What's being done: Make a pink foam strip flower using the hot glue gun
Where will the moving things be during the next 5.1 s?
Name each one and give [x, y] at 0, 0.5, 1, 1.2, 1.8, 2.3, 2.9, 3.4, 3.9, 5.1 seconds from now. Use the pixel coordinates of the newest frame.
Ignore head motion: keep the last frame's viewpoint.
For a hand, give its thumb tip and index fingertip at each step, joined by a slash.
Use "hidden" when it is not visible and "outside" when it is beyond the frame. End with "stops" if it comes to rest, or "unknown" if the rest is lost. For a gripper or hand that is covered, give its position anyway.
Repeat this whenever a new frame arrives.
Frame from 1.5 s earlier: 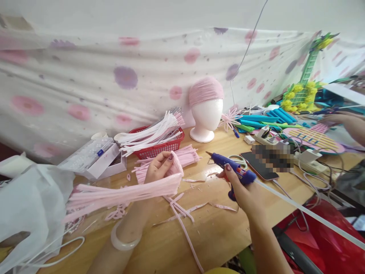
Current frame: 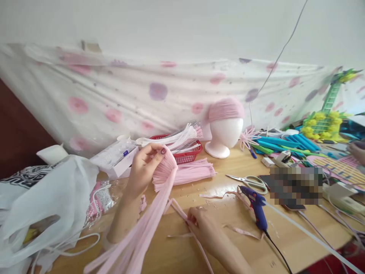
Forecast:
pink strip flower bundle: [167, 171] [167, 170] [173, 171] [171, 171] [173, 174] [174, 171] [176, 167] [202, 178] [222, 186] [236, 183]
single folded pink strip: [201, 248] [215, 250] [219, 259] [209, 227] [212, 231] [198, 210] [194, 231] [206, 232] [225, 247] [201, 166]
left hand: [166, 148]/[164, 150] [167, 149]/[164, 150] [172, 152]/[170, 153] [173, 152]/[170, 154] [175, 156]/[175, 158] [173, 152]/[172, 154] [173, 152]/[171, 153] [194, 160]/[188, 159] [209, 166]/[203, 165] [190, 179]/[192, 177]
right hand: [192, 219]/[189, 224] [211, 200]/[206, 199] [205, 208]/[206, 212] [211, 192]/[215, 196] [214, 192]/[212, 190] [216, 193]/[216, 186] [201, 199]/[200, 199] [220, 196]/[200, 195] [229, 202]/[219, 200] [231, 193]/[228, 189]

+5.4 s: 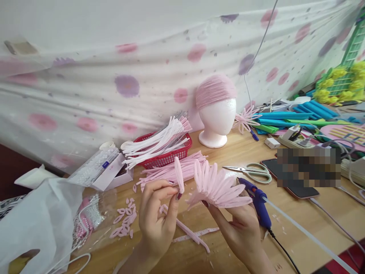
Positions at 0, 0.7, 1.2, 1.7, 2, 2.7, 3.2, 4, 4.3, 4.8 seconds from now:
pink strip flower bundle: [217, 189] [214, 191] [212, 193] [200, 191] [205, 186] [206, 184] [208, 186] [200, 187] stops
single folded pink strip: [179, 177] [186, 183] [184, 183] hidden hidden hidden hidden hidden hidden hidden
left hand: [173, 194]/[178, 193] [176, 198]/[183, 198] [177, 197]/[184, 198] [175, 200]/[182, 196] [182, 201]/[184, 198] [181, 203]/[189, 204] [158, 193]/[165, 191] [160, 197]/[166, 182] [163, 202]/[163, 175] [176, 201]/[174, 190]
right hand: [210, 201]/[202, 197] [207, 202]/[207, 214] [209, 204]/[202, 209] [202, 207]/[196, 207] [203, 202]/[201, 208] [206, 200]/[203, 205] [208, 199]/[199, 199] [200, 199]/[191, 196] [199, 200]/[191, 196] [198, 202]/[190, 200]

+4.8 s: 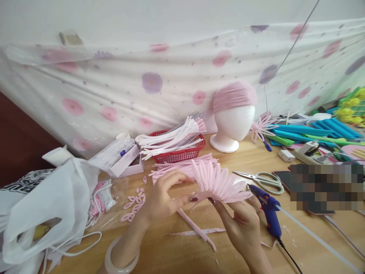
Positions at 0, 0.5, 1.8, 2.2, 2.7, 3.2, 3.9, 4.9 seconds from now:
pink strip flower bundle: [217, 186] [218, 181] [223, 188] [220, 188] [221, 188] [225, 185] [213, 190] [213, 192]
left hand: [194, 194]/[192, 184] [202, 199]/[204, 189] [177, 178]/[183, 158] [189, 192]/[184, 156] [199, 200]/[190, 160] [210, 203]/[211, 192] [187, 176]/[186, 194] [186, 176]/[184, 193]
right hand: [213, 199]/[207, 195] [213, 196]/[207, 193] [214, 199]/[207, 198] [213, 200]/[206, 198] [213, 200]/[207, 201] [215, 199]/[208, 197] [214, 206]/[212, 218] [213, 208]/[213, 221]

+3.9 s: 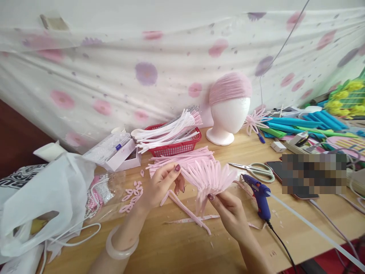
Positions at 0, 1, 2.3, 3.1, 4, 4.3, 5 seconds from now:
pink strip flower bundle: [209, 179] [209, 180] [214, 177] [225, 190] [227, 182] [235, 180] [224, 186]
left hand: [183, 166]/[182, 183] [182, 166]/[180, 182] [208, 193]/[208, 207] [194, 165]/[191, 183] [194, 170]/[194, 174] [205, 195]/[208, 187] [205, 210]/[206, 198]
right hand: [209, 194]/[207, 204] [209, 196]/[208, 207] [207, 189]/[206, 203] [212, 202]/[207, 204] [212, 194]/[208, 193] [217, 191]/[214, 194] [216, 202]/[216, 218]

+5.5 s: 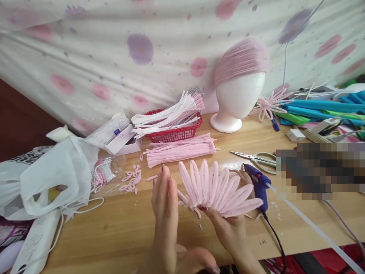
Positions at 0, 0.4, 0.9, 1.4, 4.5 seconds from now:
blue hot glue gun: [259, 183] [259, 183] [259, 183] [259, 183] [210, 188]
pink strip flower bundle: [216, 192] [212, 190] [215, 188] [212, 175] [159, 186]
left hand: [215, 237]/[174, 180] [212, 219]/[181, 182] [214, 223]/[182, 181] [173, 206]/[166, 184] [178, 159]/[172, 164]
right hand: [198, 202]/[192, 201] [199, 199]/[197, 194] [200, 198]/[197, 191] [201, 189]/[196, 199] [232, 203]/[221, 215]

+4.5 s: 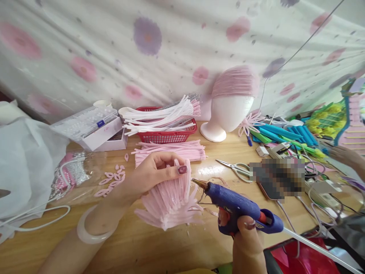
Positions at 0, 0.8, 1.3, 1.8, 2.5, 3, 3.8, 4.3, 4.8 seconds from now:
blue hot glue gun: [237, 207] [237, 192] [228, 197] [228, 197] [230, 206] [232, 207] [234, 204] [239, 205] [237, 183]
pink strip flower bundle: [169, 199] [167, 187] [169, 193] [169, 193] [167, 191] [165, 189] [165, 187] [162, 185] [126, 172]
left hand: [192, 171]/[183, 174] [179, 157]/[177, 157] [185, 164]/[182, 164] [186, 164]/[183, 164] [181, 159]/[178, 161] [178, 157]/[175, 156] [179, 155]/[171, 155] [175, 153]/[167, 153] [136, 141]/[131, 133]
right hand: [244, 218]/[220, 225] [232, 188]/[216, 200] [236, 195]/[209, 204] [235, 191]/[213, 206] [233, 203]/[213, 221] [233, 206]/[201, 201] [225, 205]/[206, 219] [217, 201]/[202, 206] [226, 176]/[226, 182]

